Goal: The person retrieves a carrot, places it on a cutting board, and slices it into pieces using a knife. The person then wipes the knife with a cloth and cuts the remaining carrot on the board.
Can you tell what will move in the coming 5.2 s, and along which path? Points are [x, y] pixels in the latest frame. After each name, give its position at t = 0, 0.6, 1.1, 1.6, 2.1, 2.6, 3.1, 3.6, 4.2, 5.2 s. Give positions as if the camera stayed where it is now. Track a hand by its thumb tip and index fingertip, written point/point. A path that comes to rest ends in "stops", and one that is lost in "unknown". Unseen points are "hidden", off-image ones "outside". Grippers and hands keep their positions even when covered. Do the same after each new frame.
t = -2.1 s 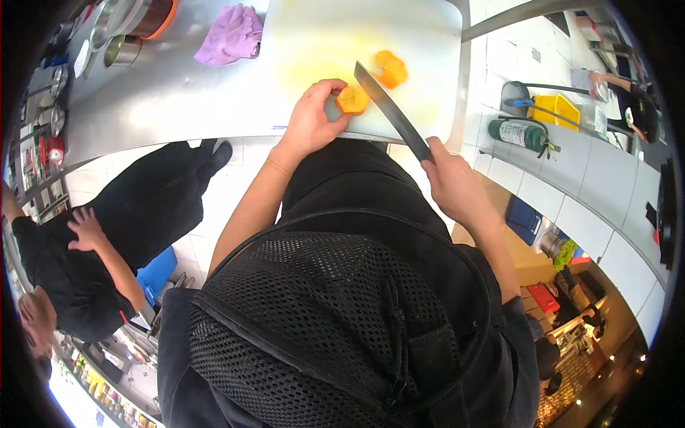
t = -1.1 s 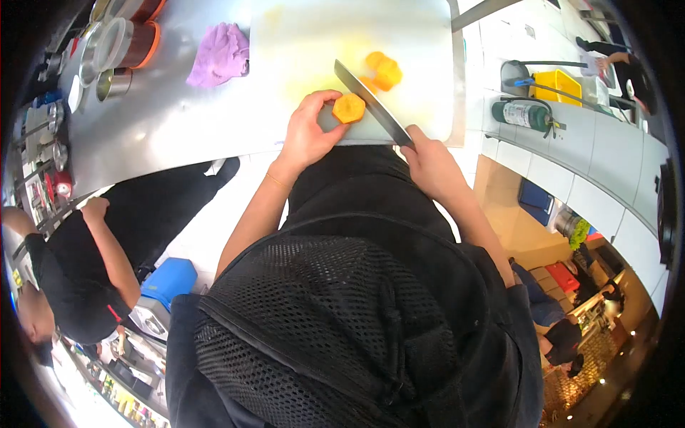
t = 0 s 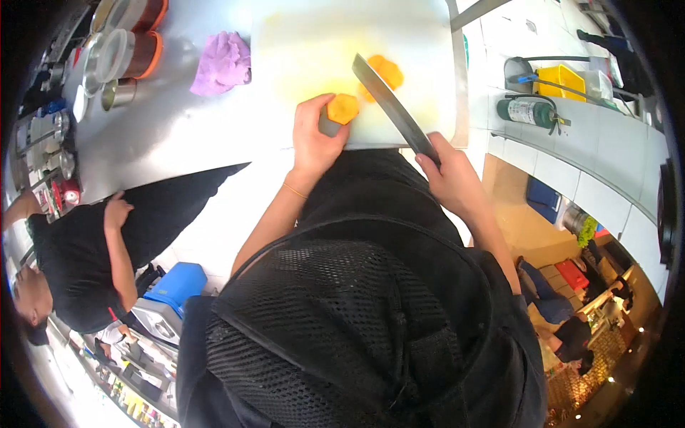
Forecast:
steel cleaver knife: [395, 109] [390, 124] [394, 116] [386, 117] [371, 113] [369, 113] [367, 113] [365, 112] [347, 88] [363, 107]
hexagonal carrot chunk: [342, 109] [327, 111] [330, 111] [343, 119] stops
left hand: [345, 121]/[328, 91] [337, 131]/[300, 78] [342, 132]/[304, 86] [341, 133]/[342, 100] [343, 131]/[338, 106] [343, 130]/[337, 105] [344, 131]/[338, 106] [344, 130]/[338, 105] stops
right hand: [419, 155]/[428, 147] [417, 164]/[420, 153] [420, 159]/[424, 150] [412, 161]/[416, 152] [404, 159]/[408, 150] [402, 160]/[406, 150] [402, 161]/[406, 151] [399, 159]/[404, 149] [372, 129]/[378, 119] [397, 158]/[399, 145]

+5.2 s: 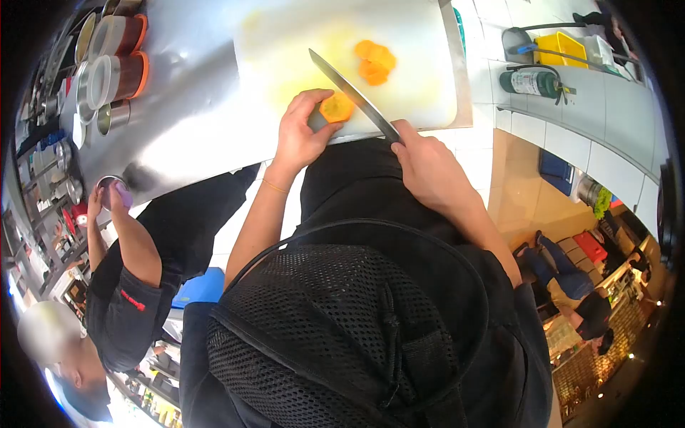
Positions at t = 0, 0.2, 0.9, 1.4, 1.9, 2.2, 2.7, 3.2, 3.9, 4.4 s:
steel cleaver knife: [355, 96] [354, 96] [357, 98] [353, 97] [359, 89] [376, 70] [427, 83] [476, 127] [452, 97] [437, 80]
hexagonal carrot chunk: [336, 107] [335, 107] [336, 107] [336, 107] [336, 107] [323, 97] [333, 95] [336, 106] [340, 119] [330, 114]
left hand: [338, 122]/[330, 92] [338, 122]/[331, 92] [338, 121]/[331, 92] [339, 121]/[330, 91] [340, 118]/[325, 79] [333, 107]/[307, 78] [421, 109]/[434, 93] [528, 41]/[524, 8] [345, 120]/[305, 85] [339, 116]/[324, 90]
right hand: [397, 146]/[399, 131] [397, 146]/[398, 131] [398, 146]/[400, 129] [387, 143]/[391, 133] [388, 124]/[394, 117] [421, 119]/[423, 98] [460, 132]/[464, 105] [491, 176]/[503, 156] [462, 136]/[460, 104] [449, 122]/[450, 96]

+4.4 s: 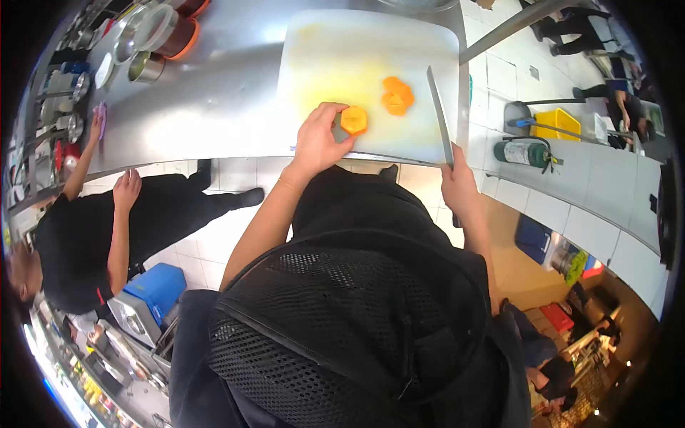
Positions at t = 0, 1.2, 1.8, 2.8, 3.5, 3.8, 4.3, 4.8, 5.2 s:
steel cleaver knife: [442, 123] [453, 106] [367, 103] [444, 158] [442, 144] [449, 143] [445, 145] stops
hexagonal carrot chunk: [353, 120] [345, 115] [350, 121] [408, 134] [422, 132] stops
left hand: [352, 132]/[346, 106] [352, 136]/[344, 103] [352, 135]/[344, 109] [401, 149]/[402, 123] [412, 143]/[416, 118] [416, 149]/[417, 112] [412, 144]/[421, 118] stops
right hand: [445, 161]/[450, 139] [448, 135]/[452, 131] [396, 148]/[395, 133] [452, 202]/[457, 185] [453, 197]/[458, 178] [454, 195]/[462, 174] [453, 197]/[458, 177] stops

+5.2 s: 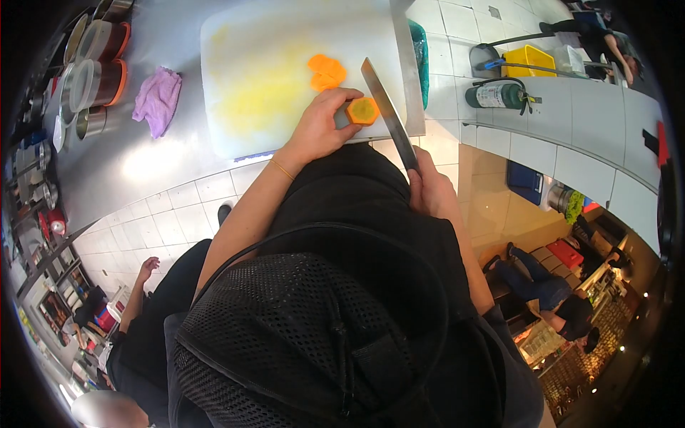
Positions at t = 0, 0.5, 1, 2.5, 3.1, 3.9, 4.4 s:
steel cleaver knife: [389, 114] [388, 114] [388, 114] [370, 79] [390, 99] [343, 129] [345, 130]
hexagonal carrot chunk: [362, 110] [361, 111] hidden [362, 111] [287, 118] [292, 124] [290, 124]
right hand: [412, 168]/[412, 146] [411, 169]/[413, 146] [411, 169]/[412, 146] [387, 124]/[392, 112] [399, 144]/[403, 130] [369, 174]/[377, 161] [367, 174]/[375, 155]

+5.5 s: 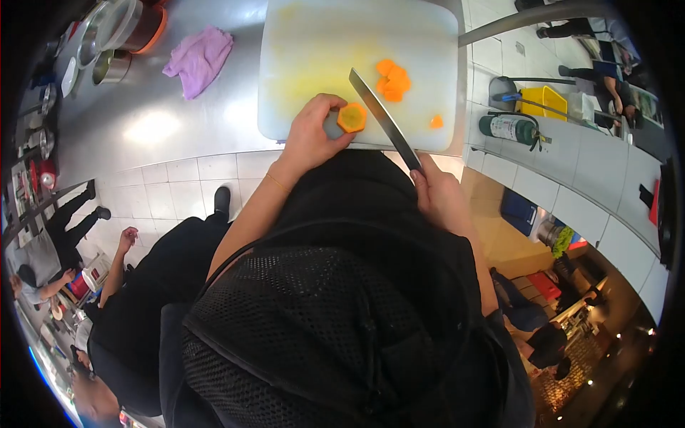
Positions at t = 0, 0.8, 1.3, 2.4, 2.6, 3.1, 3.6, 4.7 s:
steel cleaver knife: [384, 120] [382, 122] [384, 122] [383, 123] [383, 123] [387, 126] [386, 124] [460, 93]
hexagonal carrot chunk: [352, 118] [352, 117] [351, 116] [352, 116] [353, 115] [353, 116] [353, 116] [306, 94]
left hand: [351, 128]/[343, 103] [351, 127]/[342, 103] [350, 128]/[344, 101] [350, 127]/[344, 101] [350, 127]/[344, 103] [350, 126]/[345, 103] [350, 127]/[346, 101] [317, 103]/[303, 72]
right hand: [414, 170]/[415, 154] [413, 169]/[413, 153] [418, 168]/[417, 147] [416, 171]/[415, 149] [416, 171]/[415, 150] [419, 175]/[419, 157] [421, 174]/[421, 155] [454, 133]/[458, 123]

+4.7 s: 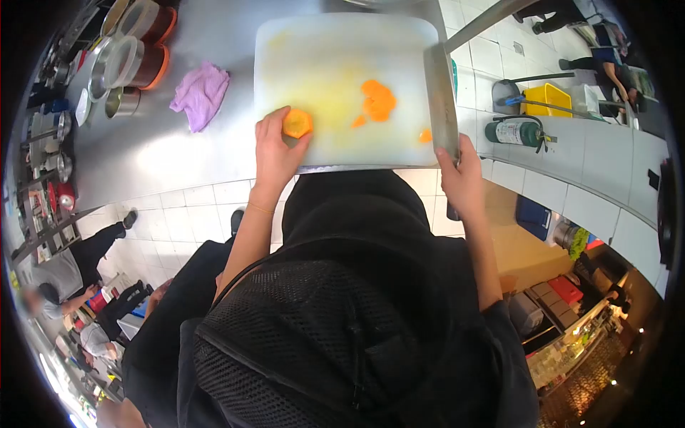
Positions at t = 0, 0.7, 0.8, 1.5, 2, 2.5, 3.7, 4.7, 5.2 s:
steel cleaver knife: [442, 105] [443, 129] [443, 128] [443, 124] [436, 122] [421, 123] [418, 115] [415, 122] [416, 123]
small carrot slice: [425, 136] [425, 136] [424, 135] [414, 119] [406, 107] [408, 111] hidden hidden hidden
left hand: [308, 130]/[290, 104] [406, 130]/[408, 124] [428, 131]/[429, 127] [411, 112]/[412, 106] [400, 106]/[406, 101] [401, 111]/[404, 107] [396, 108]/[401, 104] [356, 96]/[351, 85] [364, 99]/[365, 88]
right hand: [440, 145]/[444, 135] [456, 174]/[458, 161] [458, 172]/[459, 159] [460, 165]/[459, 143] [448, 165]/[449, 145] [434, 171]/[436, 152] [433, 162]/[436, 144] [428, 169]/[434, 157] [428, 168]/[433, 159]

